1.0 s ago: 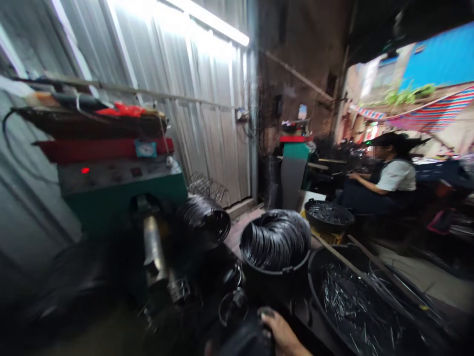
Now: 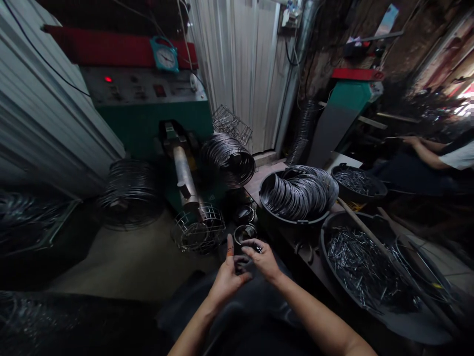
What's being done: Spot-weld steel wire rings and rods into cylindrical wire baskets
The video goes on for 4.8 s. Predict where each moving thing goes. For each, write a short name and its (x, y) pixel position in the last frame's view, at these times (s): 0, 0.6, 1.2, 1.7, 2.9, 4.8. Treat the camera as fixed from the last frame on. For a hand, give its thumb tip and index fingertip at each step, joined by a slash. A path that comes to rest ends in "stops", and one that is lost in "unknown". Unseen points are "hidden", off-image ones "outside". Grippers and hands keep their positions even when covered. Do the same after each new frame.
round wire basket: (200, 230) (200, 230) (200, 230) (200, 230) (200, 230) (215, 255)
handful of small metal pieces: (256, 248) (244, 260) (243, 255) (241, 259) (251, 243) (267, 260)
left hand: (249, 275)/(228, 238) (250, 281)/(230, 240) (230, 263)/(236, 250) (229, 273)/(231, 274) (252, 279)/(234, 244) (215, 261)/(193, 238)
right hand: (241, 249)/(239, 247) (240, 260)/(236, 259) (240, 256)/(239, 254) (240, 265)/(237, 268) (248, 244)/(248, 243) (264, 263)/(260, 260)

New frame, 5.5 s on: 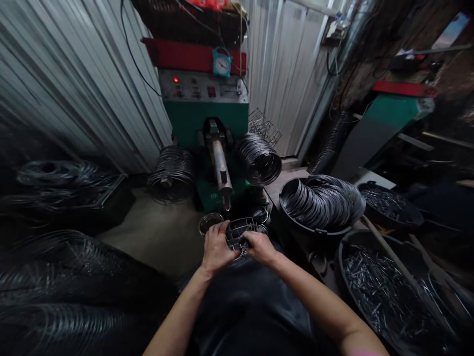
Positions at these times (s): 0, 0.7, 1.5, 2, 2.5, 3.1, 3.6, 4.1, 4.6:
round wire basket: (241, 235) (235, 230) (228, 224) (227, 216) (222, 216) (223, 229) stops
handful of small metal pieces: (247, 242) hidden hidden (258, 231) (272, 237) (274, 251) (276, 260) (261, 218) hidden
left hand: (235, 246)/(230, 221) (227, 239)/(223, 215) (226, 219)/(218, 201) (225, 212)/(215, 196) (217, 225)/(199, 210) (215, 236)/(200, 221) (218, 238)/(203, 224) (201, 222)/(202, 214) (219, 205)/(215, 210)
right hand: (247, 245)/(238, 241) (240, 240)/(231, 239) (235, 220)/(228, 218) (256, 229)/(258, 228) (272, 230)/(271, 229) (271, 254)/(266, 244) (271, 259)/(273, 260) (253, 215)/(253, 218) (230, 203)/(231, 206)

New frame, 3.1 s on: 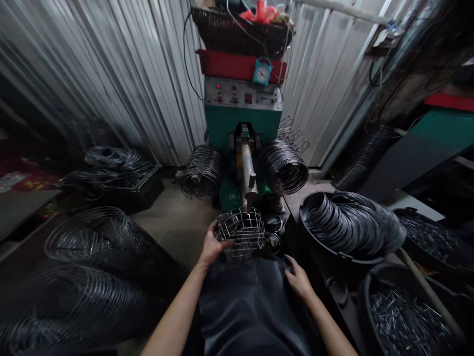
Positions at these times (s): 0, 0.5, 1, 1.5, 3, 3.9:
round wire basket: (240, 233) (241, 232) (244, 233) (242, 232) outside (1, 336)
wire grid basket frame: hidden hidden hidden hidden (239, 244) (226, 260)
handful of small metal pieces: (289, 267) (289, 278) (280, 229) hidden hidden hidden
left hand: (232, 239)/(219, 221) (235, 242)/(221, 224) (221, 223)/(222, 215) (239, 209)/(234, 213) outside (36, 335)/(57, 318)
right hand: (286, 271)/(281, 258) (285, 275)/(286, 277) (272, 225)/(271, 228) (250, 209)/(250, 211) (249, 233)/(252, 238) (236, 256)/(242, 257)

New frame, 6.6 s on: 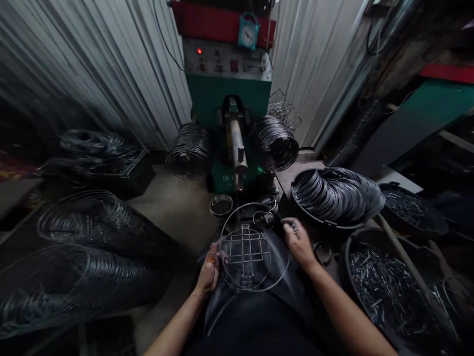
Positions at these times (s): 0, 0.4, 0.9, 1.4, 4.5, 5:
wire grid basket frame: (245, 257) (245, 262) (246, 262) (246, 264) (244, 234) (244, 234)
steel wire ring: (255, 247) (245, 262) (246, 262) (246, 264) (244, 235) (244, 235)
steel wire ring: hidden hidden hidden hidden (198, 159) (178, 245)
left hand: (216, 244)/(226, 239) (223, 251)/(222, 245) (223, 257)/(225, 247) (230, 289)/(222, 247) (187, 148)/(190, 147) (197, 229)/(201, 222)

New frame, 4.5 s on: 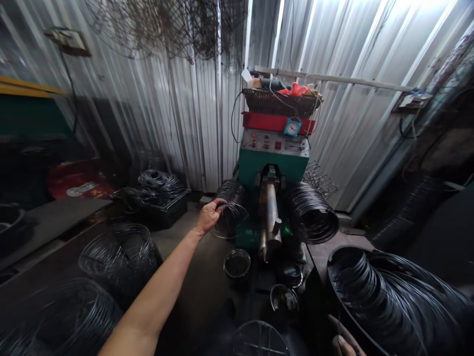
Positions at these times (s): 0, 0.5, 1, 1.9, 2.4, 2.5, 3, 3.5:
wire grid basket frame: (261, 342) (261, 342) outside outside outside outside outside outside
steel wire ring: (261, 344) (261, 344) outside outside outside outside outside outside
steel wire ring: (230, 219) (177, 329) outside outside outside outside (244, 327) outside
left hand: (223, 207)/(226, 206) (205, 309)/(211, 296) outside/(227, 346) outside/(229, 352) outside/(227, 345) outside/(228, 347) outside outside

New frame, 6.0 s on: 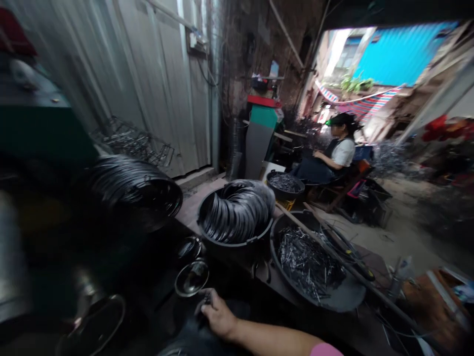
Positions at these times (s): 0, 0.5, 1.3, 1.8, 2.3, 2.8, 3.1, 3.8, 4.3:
wire grid basket frame: hidden outside outside outside (127, 338) (121, 332) (93, 345) (98, 330) (92, 324)
steel wire ring: hidden outside outside outside (130, 345) (122, 337) (95, 350) (101, 334) (94, 329)
steel wire ring: hidden outside outside (118, 338) (121, 318) (114, 313) (85, 326) (90, 314) (83, 310)
handful of small metal pieces: hidden (214, 292) (223, 327) (152, 326) hidden hidden hidden hidden hidden
right hand: (202, 306)/(200, 294) (210, 291)/(210, 287) (212, 332)/(208, 330) (149, 348)/(143, 348) outside (127, 350)/outside (116, 336)/(94, 351) (120, 311)/(103, 313) (115, 293)/(107, 298)

